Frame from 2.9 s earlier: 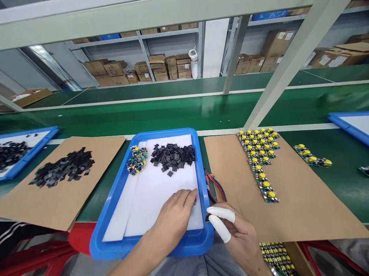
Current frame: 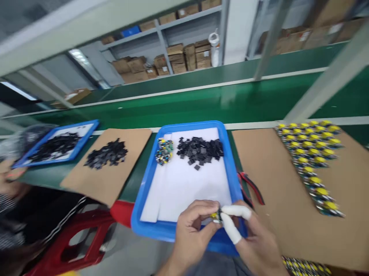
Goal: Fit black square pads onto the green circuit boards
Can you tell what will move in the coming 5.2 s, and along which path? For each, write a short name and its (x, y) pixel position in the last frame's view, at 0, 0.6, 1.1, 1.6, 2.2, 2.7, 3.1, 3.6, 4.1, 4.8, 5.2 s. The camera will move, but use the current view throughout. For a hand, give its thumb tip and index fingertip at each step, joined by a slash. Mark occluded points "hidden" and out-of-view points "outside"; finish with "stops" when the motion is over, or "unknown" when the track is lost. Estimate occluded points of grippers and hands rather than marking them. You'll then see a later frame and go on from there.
small green circuit board with yellow component: (216, 216) (216, 214) (216, 211) (217, 212) (216, 212) (217, 212) (217, 213) (217, 214) (215, 210) (213, 208) (214, 211)
left hand: (223, 224)/(220, 211) (222, 221)/(218, 208) (218, 218)/(219, 207) (220, 220)/(219, 209) (219, 218)/(217, 207) (219, 218)/(218, 207) (219, 221)/(218, 209) (218, 220)/(219, 212) (216, 218)/(214, 203) (216, 216)/(214, 198) (217, 215)/(215, 199)
right hand: (228, 218)/(225, 210) (225, 214)/(221, 208) (227, 212)/(223, 212) (224, 211)/(224, 217) (226, 213)/(224, 214) (229, 215)/(225, 213) (229, 217)/(224, 214) (224, 214)/(220, 216) (229, 227)/(220, 211) (229, 223)/(218, 204) (225, 224)/(215, 206)

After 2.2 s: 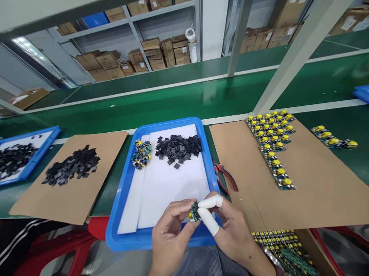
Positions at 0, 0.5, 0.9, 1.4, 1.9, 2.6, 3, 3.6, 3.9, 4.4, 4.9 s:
small green circuit board with yellow component: (194, 212) (194, 213) (194, 214) (194, 215) (192, 211) (192, 209) (192, 212) (193, 222) (190, 215) (191, 217) (198, 222)
black square pad: hidden hidden hidden hidden (195, 211) (196, 205) (195, 205) (201, 210) (203, 213) (195, 213) hidden
left hand: (197, 218)/(194, 208) (197, 218)/(194, 208) (197, 221)/(194, 210) (196, 221)/(195, 213) (193, 219)/(191, 204) (195, 216)/(192, 199) (196, 215)/(192, 200) (193, 225)/(198, 213) (193, 222)/(189, 207) (193, 225)/(191, 213) (197, 228)/(197, 211)
right hand: (203, 211)/(202, 213) (206, 214)/(200, 212) (205, 215)/(200, 214) (202, 213)/(197, 216) (206, 225)/(195, 212) (207, 220)/(195, 204) (203, 223)/(193, 207) (200, 221)/(196, 219) (207, 214)/(206, 210) (200, 217)/(197, 216) (206, 218)/(206, 212)

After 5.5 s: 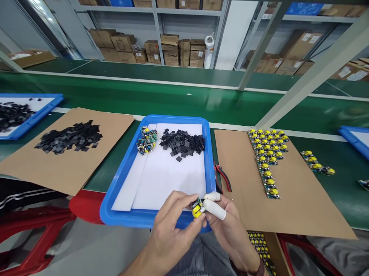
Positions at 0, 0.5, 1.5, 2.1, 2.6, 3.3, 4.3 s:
small green circuit board with yellow component: (198, 208) (197, 207) (199, 208) (194, 202) (193, 201) (187, 197) (149, 142)
left hand: (198, 213)/(201, 198) (197, 212)/(200, 201) (194, 210)/(203, 200) (191, 207)/(195, 192) (193, 207)/(195, 191) (189, 206)/(190, 191) (156, 148)/(157, 134)
right hand: (207, 202)/(206, 200) (202, 214)/(208, 208) (202, 206)/(198, 207) (197, 214)/(198, 195) (197, 212)/(194, 198) (196, 213)/(192, 195) (184, 208)/(190, 214)

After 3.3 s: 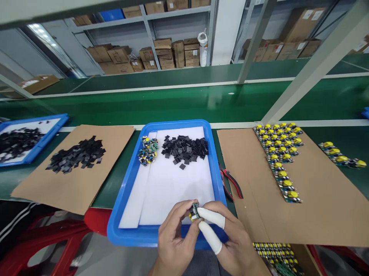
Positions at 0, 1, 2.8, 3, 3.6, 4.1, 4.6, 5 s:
small green circuit board with yellow component: (194, 212) (152, 152) hidden hidden hidden hidden hidden hidden
strip of joined circuit boards with yellow components: (284, 180) (284, 180) (284, 171) (247, 186) (199, 240) (183, 209) (177, 212) (187, 223)
left hand: (198, 220)/(197, 205) (159, 157)/(158, 142) unknown
right hand: (206, 229)/(198, 211) (193, 221)/(201, 226) (288, 181)/(289, 172) (254, 204)/(255, 188) (216, 231)/(203, 222) (210, 221)/(198, 197) (210, 215)/(201, 209) (207, 230)/(196, 216)

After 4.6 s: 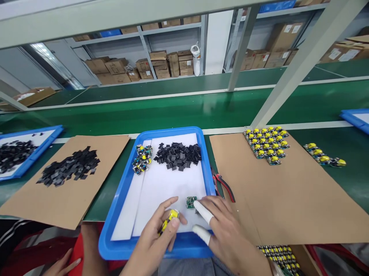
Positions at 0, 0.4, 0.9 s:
strip of joined circuit boards with yellow components: (169, 221) (179, 231) hidden
left hand: (178, 216)/(180, 200) (186, 221)/(184, 201) (175, 214)/(186, 198)
right hand: (203, 222)/(194, 216) (198, 237)/(187, 223) (187, 250)/(174, 230)

